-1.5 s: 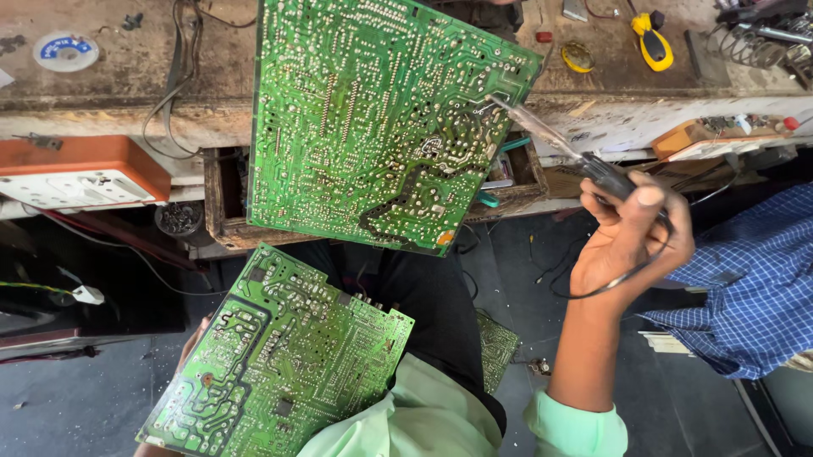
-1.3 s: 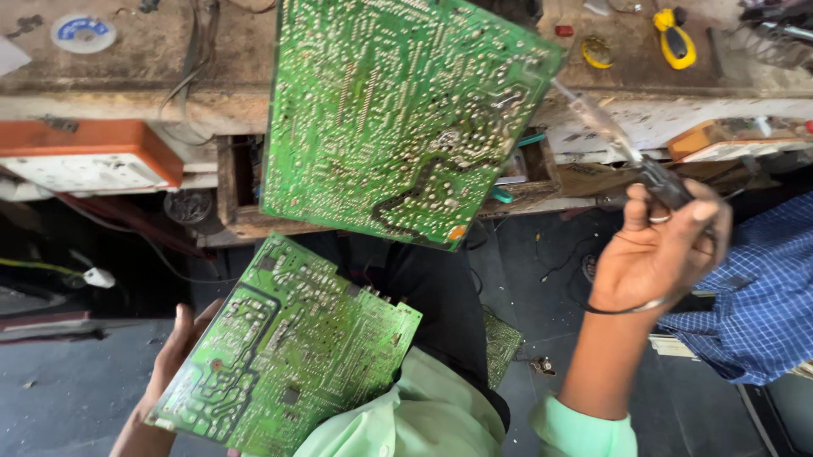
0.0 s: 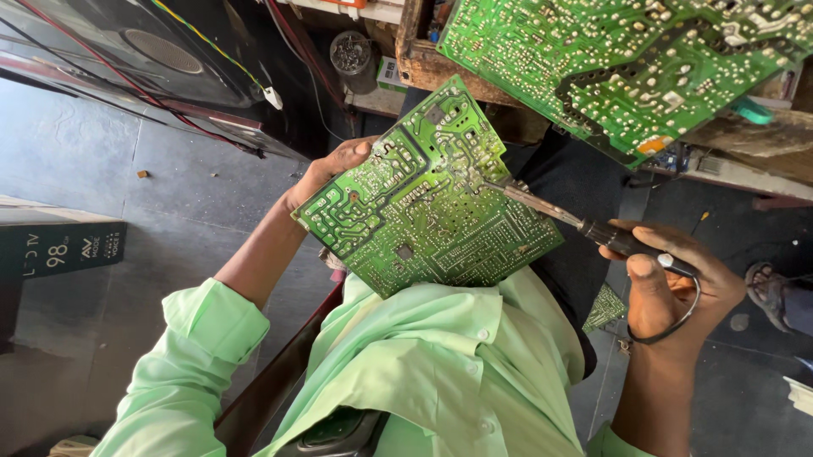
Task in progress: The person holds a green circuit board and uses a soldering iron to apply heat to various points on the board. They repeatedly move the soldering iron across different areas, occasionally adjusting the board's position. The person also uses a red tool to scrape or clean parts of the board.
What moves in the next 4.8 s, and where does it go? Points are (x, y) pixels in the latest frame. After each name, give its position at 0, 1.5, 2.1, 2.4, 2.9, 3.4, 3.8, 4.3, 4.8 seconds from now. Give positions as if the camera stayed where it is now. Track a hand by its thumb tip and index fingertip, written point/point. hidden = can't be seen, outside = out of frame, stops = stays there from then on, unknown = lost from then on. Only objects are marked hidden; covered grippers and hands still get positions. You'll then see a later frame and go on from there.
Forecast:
soldering iron: (587, 227) (568, 225) (571, 222) (578, 222) (589, 224) (583, 214) (584, 210) (548, 221) (542, 222)
right hand: (632, 260)/(636, 239) (598, 251)/(611, 236) (607, 255)/(619, 235) (625, 247)/(629, 230) (645, 244)/(642, 230) (643, 236)/(634, 217) (641, 235)/(633, 216) (599, 240)/(596, 224) (592, 244)/(593, 226)

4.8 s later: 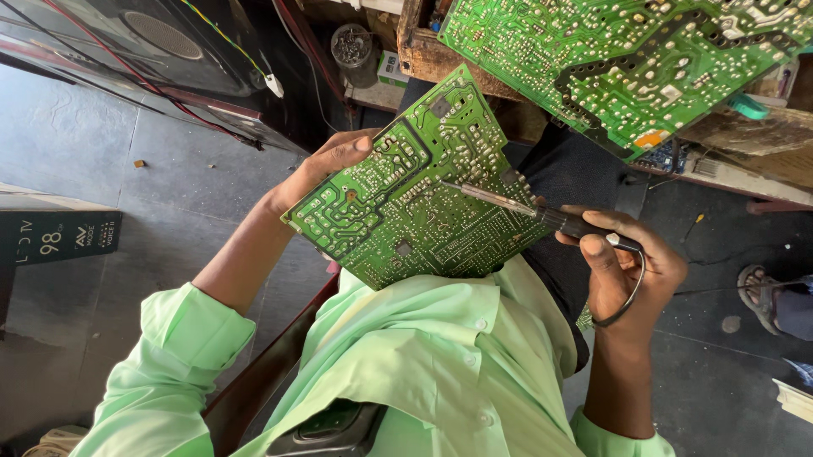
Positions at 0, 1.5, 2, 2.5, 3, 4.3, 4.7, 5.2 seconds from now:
small green circuit board: (420, 189) (423, 203) (407, 214) (393, 219) (392, 225) (408, 216) (421, 196) (419, 190)
soldering iron: (541, 215) (546, 219) (753, 174) outside outside outside (585, 227) (519, 199)
left hand: (368, 143)/(412, 145) (373, 166)/(417, 154) (349, 160)/(389, 155) (345, 156)/(375, 161) (340, 160)/(360, 169) (355, 165)/(402, 165) (372, 130)/(408, 140) (373, 126)/(412, 140)
right hand: (591, 237)/(592, 219) (605, 232)/(609, 211) outside/(811, 207) outside outside outside (648, 249)/(654, 221) (571, 220)/(578, 195)

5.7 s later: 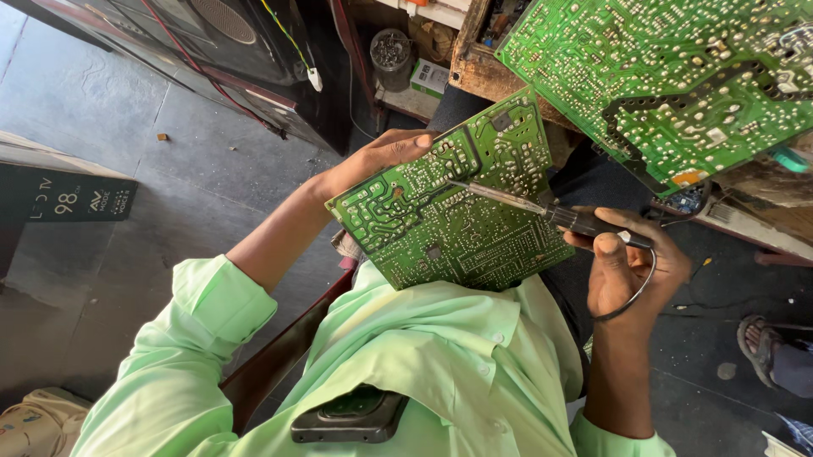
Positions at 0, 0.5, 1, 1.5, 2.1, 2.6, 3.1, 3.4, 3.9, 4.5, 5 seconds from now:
small green circuit board: (455, 201) (452, 203) (454, 201) (453, 202) (456, 202) (461, 213) (466, 216) (469, 216) (472, 217) stops
soldering iron: (551, 213) (557, 222) (557, 221) (557, 223) (564, 225) (575, 236) (583, 242) (584, 244) (582, 245) stops
left hand: (426, 138)/(449, 144) (438, 146)/(467, 149) (439, 147)/(467, 146) (443, 149)/(469, 147) (450, 155)/(476, 149) (466, 174)/(497, 147) (473, 181)/(504, 147) (476, 185)/(505, 149) (478, 188)/(508, 146) (479, 190)/(506, 148) (477, 191)/(502, 150)
right hand: (604, 238)/(602, 217) (609, 245)/(602, 230) (609, 241)/(597, 221) (611, 240)/(598, 225) (618, 243)/(605, 226) (632, 253)/(618, 235) (638, 262)/(624, 240) (640, 263)/(624, 245) (641, 265)/(624, 249) stops

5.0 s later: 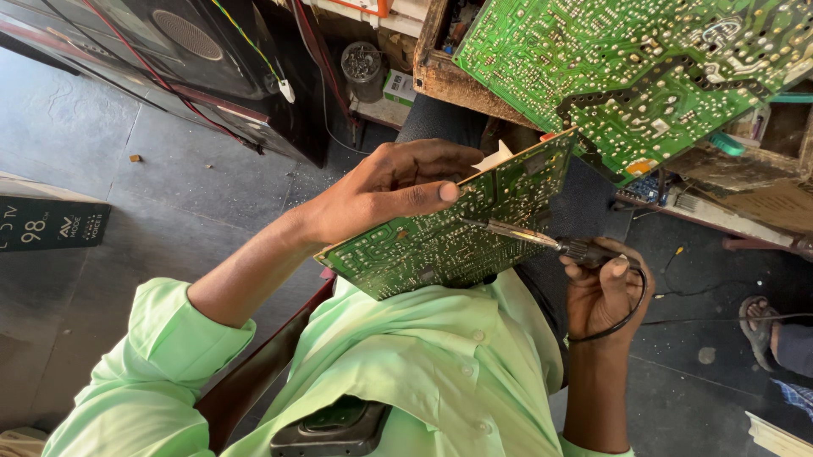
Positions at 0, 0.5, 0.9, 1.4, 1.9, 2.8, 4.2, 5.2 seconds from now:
small green circuit board: (450, 225) (443, 228) (431, 234) (435, 230) (436, 229) (433, 214) stops
soldering iron: (561, 245) (643, 249) outside outside outside (582, 231) (544, 225) (553, 228)
left hand: (452, 195)/(475, 151) (437, 182)/(466, 162) (423, 171)/(445, 160) (416, 177)/(442, 168) (421, 174)/(445, 163) (417, 148)/(444, 141) (426, 155)/(460, 145) (442, 163)/(466, 142)
right hand: (617, 262)/(602, 244) (714, 282)/(696, 260) outside outside outside (642, 264)/(642, 243) (599, 251)/(594, 229) (609, 253)/(604, 232)

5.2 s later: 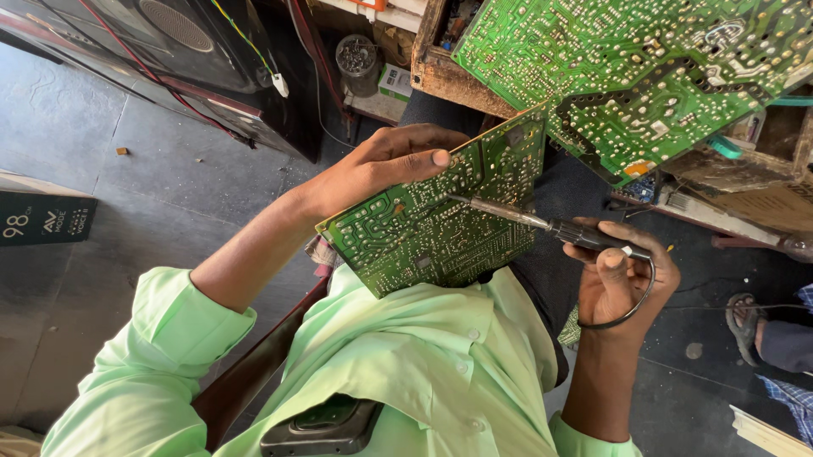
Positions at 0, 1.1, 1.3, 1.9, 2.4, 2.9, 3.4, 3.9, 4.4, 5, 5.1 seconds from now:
small green circuit board: (440, 209) (449, 216) (451, 217) (456, 219) (442, 225) (433, 228) (435, 225) (438, 226) (437, 226) (432, 199) (427, 208)
soldering iron: (553, 226) (559, 240) (559, 241) (559, 246) (609, 248) outside outside outside outside outside (683, 239)
left hand: (446, 160)/(468, 140) (458, 181)/(478, 144) (462, 184)/(482, 144) (466, 191)/(487, 143) (452, 182)/(471, 146) (429, 174)/(448, 158) (426, 173)/(449, 161) (430, 171)/(451, 160) (428, 174)/(448, 159) (427, 144)/(452, 141) (420, 151)/(449, 140)
right hand: (608, 250)/(602, 230) (614, 259)/(606, 239) (614, 260)/(606, 242) (614, 261)/(602, 241) (674, 268)/(662, 246) outside outside outside outside outside (761, 274)/(755, 265)

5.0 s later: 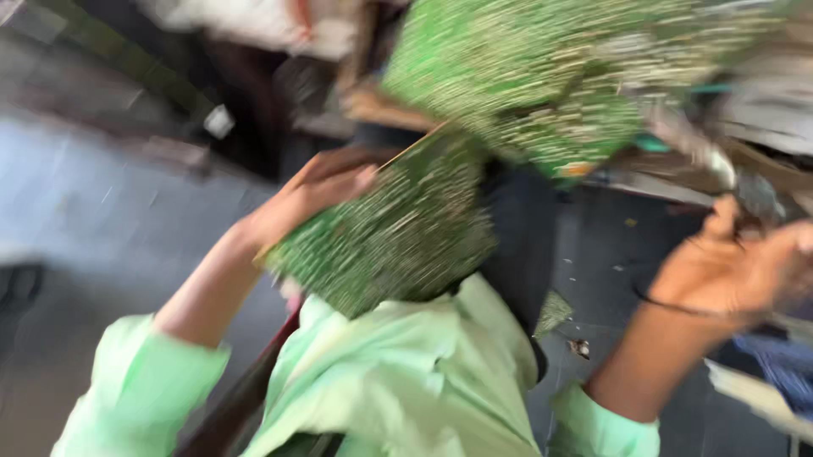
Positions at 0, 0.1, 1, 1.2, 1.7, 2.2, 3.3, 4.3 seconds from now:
soldering iron: (734, 178) (620, 229) (486, 217) (486, 216) (486, 218) (486, 219) (508, 225) (501, 240)
right hand: (793, 238)/(784, 230) (687, 253)/(683, 245) (535, 231)/(530, 211) (534, 226)/(528, 209) (532, 231)/(529, 212) (534, 232)/(528, 216) (559, 233)/(547, 220) (547, 251)/(533, 240)

